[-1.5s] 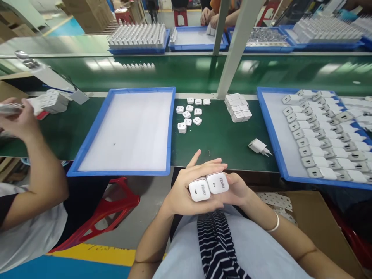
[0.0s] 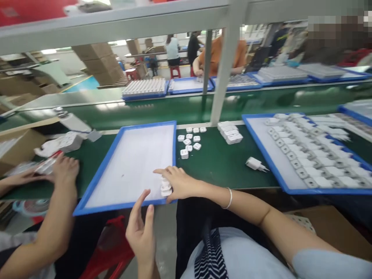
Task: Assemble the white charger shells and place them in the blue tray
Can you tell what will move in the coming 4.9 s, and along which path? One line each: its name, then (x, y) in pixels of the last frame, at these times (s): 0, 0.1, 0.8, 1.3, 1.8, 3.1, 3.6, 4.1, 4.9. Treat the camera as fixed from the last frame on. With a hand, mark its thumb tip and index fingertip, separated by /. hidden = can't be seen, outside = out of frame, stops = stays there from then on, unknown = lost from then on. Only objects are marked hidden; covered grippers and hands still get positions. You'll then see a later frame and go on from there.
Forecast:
pair of white chargers: (273, 126) (273, 126) (273, 126) (273, 126) (274, 118) (273, 120) (244, 159) (202, 181) (195, 175)
left hand: (154, 204)/(148, 193) (157, 204)/(150, 192) (214, 179)/(219, 167) (217, 167)/(216, 158) (218, 166)/(217, 160) (219, 168)/(219, 162) (243, 175)/(223, 150) (214, 179)/(203, 169) (204, 176)/(200, 166)
right hand: (167, 206)/(156, 172) (167, 207)/(156, 169) (248, 170)/(245, 164) (289, 148)/(281, 140) (271, 121)/(272, 119) (267, 118)/(267, 115) (246, 169)/(257, 140) (210, 196)/(208, 169) (189, 133)/(191, 132)

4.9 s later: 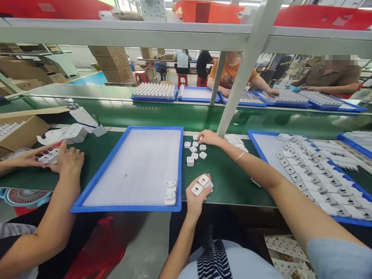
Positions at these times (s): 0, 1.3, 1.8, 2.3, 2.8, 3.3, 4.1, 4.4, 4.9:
pair of white chargers: (201, 184) (205, 185) (207, 184) (209, 183) (214, 186) (249, 203) (246, 209) (244, 205) (250, 206)
small stack of white charger caps: hidden hidden hidden hidden (214, 154) (230, 183) (232, 192) stops
left hand: (212, 187)/(206, 176) (214, 189)/(208, 177) (215, 188)/(208, 176) (216, 186)/(208, 175) (219, 190)/(213, 176) (250, 224)/(246, 199) (247, 230)/(247, 208) (249, 228)/(246, 206) (253, 227)/(251, 202)
right hand: (196, 141)/(197, 140) (194, 145)/(195, 142) (193, 144)/(194, 142) (191, 142)/(193, 140) (209, 157)/(216, 155) (233, 186)/(223, 186) (234, 195)/(235, 192) (235, 194)/(233, 194) (256, 205)/(252, 200)

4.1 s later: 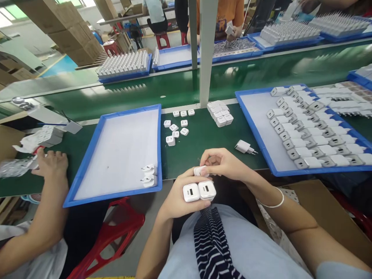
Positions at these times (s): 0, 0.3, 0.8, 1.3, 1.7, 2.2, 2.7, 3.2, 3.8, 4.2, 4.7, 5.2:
pair of white chargers: (199, 191) (197, 189) (203, 192) (202, 193) (199, 193) (199, 195) (200, 196) (200, 197) (197, 200) (198, 200) (200, 196) (201, 196)
left hand: (212, 204)/(214, 183) (212, 202)/(213, 181) (217, 200)/(216, 179) (215, 200)/(214, 180) (210, 198)/(211, 180) (209, 199)/(211, 183) (210, 200)/(214, 185) (210, 200)/(213, 184) (207, 208)/(212, 187) (211, 211)/(212, 189) stops
right hand: (200, 173)/(204, 169) (202, 172)/(202, 172) (216, 182)/(213, 178) (207, 189)/(206, 186) (203, 191)/(206, 187) (201, 195)/(206, 183) (202, 196)/(207, 186) (203, 197)/(207, 186) (201, 187)/(206, 173) (204, 175)/(204, 178) (201, 191)/(206, 196) (194, 197)/(200, 202)

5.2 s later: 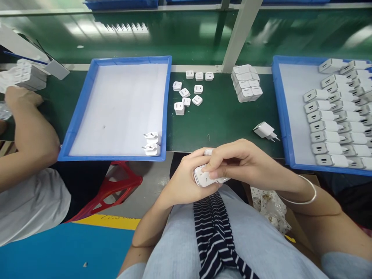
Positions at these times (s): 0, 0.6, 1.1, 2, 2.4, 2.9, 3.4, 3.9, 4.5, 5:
pair of white chargers: (210, 175) (211, 176) (212, 176) (212, 176) (209, 178) (213, 175) (209, 164) (149, 113) stops
pair of white chargers: (316, 100) (316, 100) (316, 100) (316, 100) (316, 100) (316, 100) (316, 100) (316, 100) (316, 100) (319, 89)
small stack of white charger caps: (208, 152) (208, 153) (208, 153) (210, 153) (211, 154) (213, 151) (196, 143) (110, 179) (163, 156) (201, 139)
left hand: (224, 183)/(225, 173) (222, 182)/(223, 177) (220, 181)/(222, 175) (228, 184)/(224, 175) (226, 189)/(231, 164) (225, 183)/(233, 159) (220, 183)/(212, 144) (153, 182)/(118, 174) unknown
right hand: (208, 177)/(214, 184) (205, 177)/(211, 181) (205, 174)/(208, 176) (207, 174)/(211, 169) (235, 155)/(238, 148) (220, 162)/(202, 168) (222, 157)/(205, 149) (149, 125)/(142, 104) (260, 74)/(265, 48) (305, 90)/(306, 82)

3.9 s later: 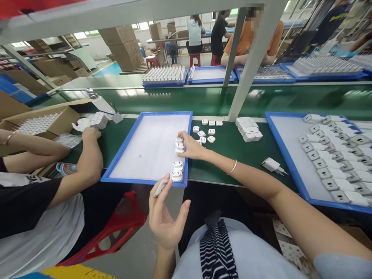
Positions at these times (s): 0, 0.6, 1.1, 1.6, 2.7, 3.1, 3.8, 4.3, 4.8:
pair of white chargers: (310, 143) (310, 143) (315, 132) (311, 133) (283, 149) (234, 158) (215, 183) (220, 195) (220, 188)
small stack of white charger caps: (161, 187) (197, 174) (223, 164) (225, 161) (250, 145) (240, 152) (219, 168) (225, 178) (221, 172)
right hand: (179, 154)/(177, 139) (261, 122)/(261, 107) (304, 132)/(303, 127) (312, 141)/(298, 125) (271, 164)/(291, 137) (240, 186)/(251, 149) (235, 172)/(230, 162) (229, 182)/(226, 179) (239, 170)/(235, 171)

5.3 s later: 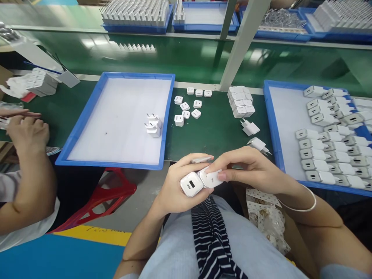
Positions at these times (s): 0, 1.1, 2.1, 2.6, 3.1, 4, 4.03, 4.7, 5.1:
pair of white chargers: (200, 181) (204, 181) (204, 183) (206, 189) (203, 181) (207, 180) (207, 180) (211, 182) (213, 182)
small stack of white charger caps: (202, 160) (202, 160) (207, 165) (209, 165) (204, 161) (204, 159) (204, 159) (206, 162) hidden
left hand: (212, 189)/(218, 169) (214, 188)/(220, 173) (219, 198)/(220, 178) (220, 205)/(224, 181) (219, 197)/(219, 174) (224, 191)/(222, 178) (224, 191)/(223, 178) (226, 195)/(224, 181) (227, 195)/(224, 183)
right hand: (218, 178)/(209, 178) (214, 176)/(211, 172) (211, 176)/(212, 157) (214, 166)/(209, 163) (214, 160)/(209, 161) (205, 182)/(208, 186) (205, 182)/(207, 186) (207, 186)/(205, 186) (208, 184)/(207, 185)

